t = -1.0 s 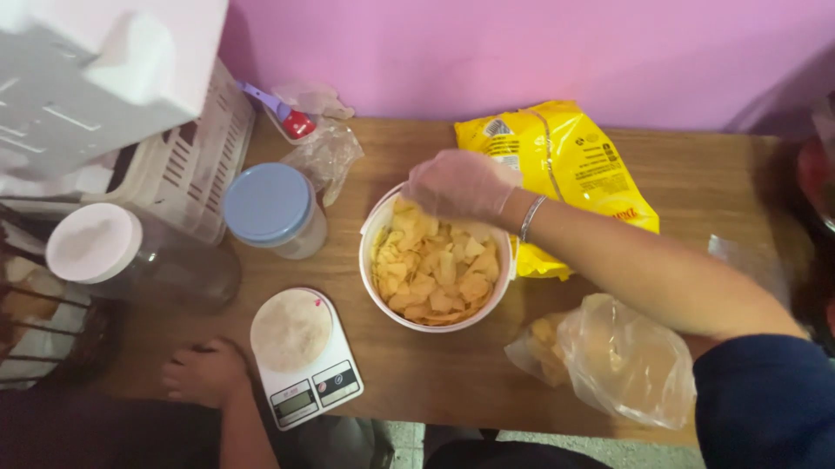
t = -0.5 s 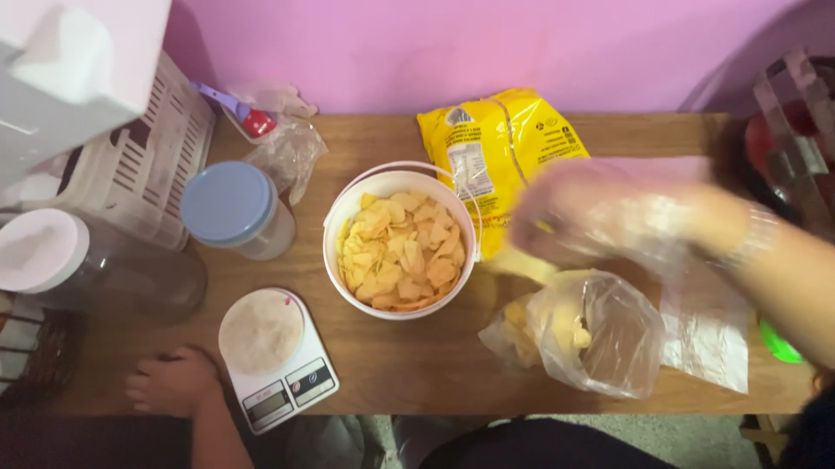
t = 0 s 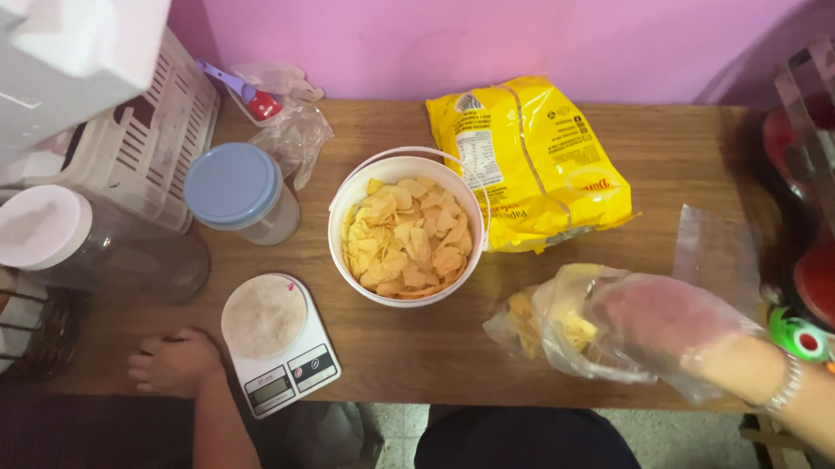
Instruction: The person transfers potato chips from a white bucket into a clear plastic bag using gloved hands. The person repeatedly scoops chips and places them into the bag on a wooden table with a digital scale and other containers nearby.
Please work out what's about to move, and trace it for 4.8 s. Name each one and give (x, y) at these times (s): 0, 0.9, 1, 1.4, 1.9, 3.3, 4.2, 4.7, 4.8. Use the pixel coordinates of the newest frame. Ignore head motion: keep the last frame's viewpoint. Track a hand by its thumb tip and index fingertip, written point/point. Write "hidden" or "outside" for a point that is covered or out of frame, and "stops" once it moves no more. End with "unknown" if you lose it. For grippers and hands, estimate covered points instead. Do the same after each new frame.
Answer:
pale yellow potato chips: hidden (439, 215) (440, 205) (529, 237) (578, 326) hidden hidden hidden hidden
right hand: (620, 330)/(610, 345) (447, 196)/(477, 201) (448, 186)/(465, 187) (534, 233)/(525, 227) (601, 306)/(598, 326) (404, 193)/(405, 197) (442, 245)/(409, 244) (387, 177)/(375, 174) (388, 174)/(389, 178)

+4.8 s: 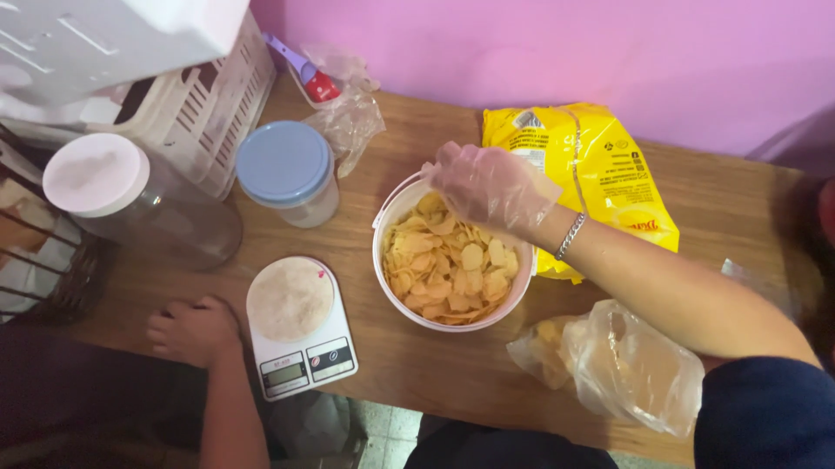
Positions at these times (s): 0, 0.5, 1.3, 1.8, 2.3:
pale yellow potato chips: hidden hidden (424, 209) (450, 181) (651, 329)
left hand: (199, 308)/(182, 316) (196, 313)/(182, 317) (196, 310)/(184, 313) (196, 304)/(179, 309) (186, 292)/(158, 302)
right hand: (451, 181)/(449, 184) (425, 215)/(432, 212) (446, 202)/(456, 208) (474, 190)/(459, 169) (673, 337)/(645, 312)

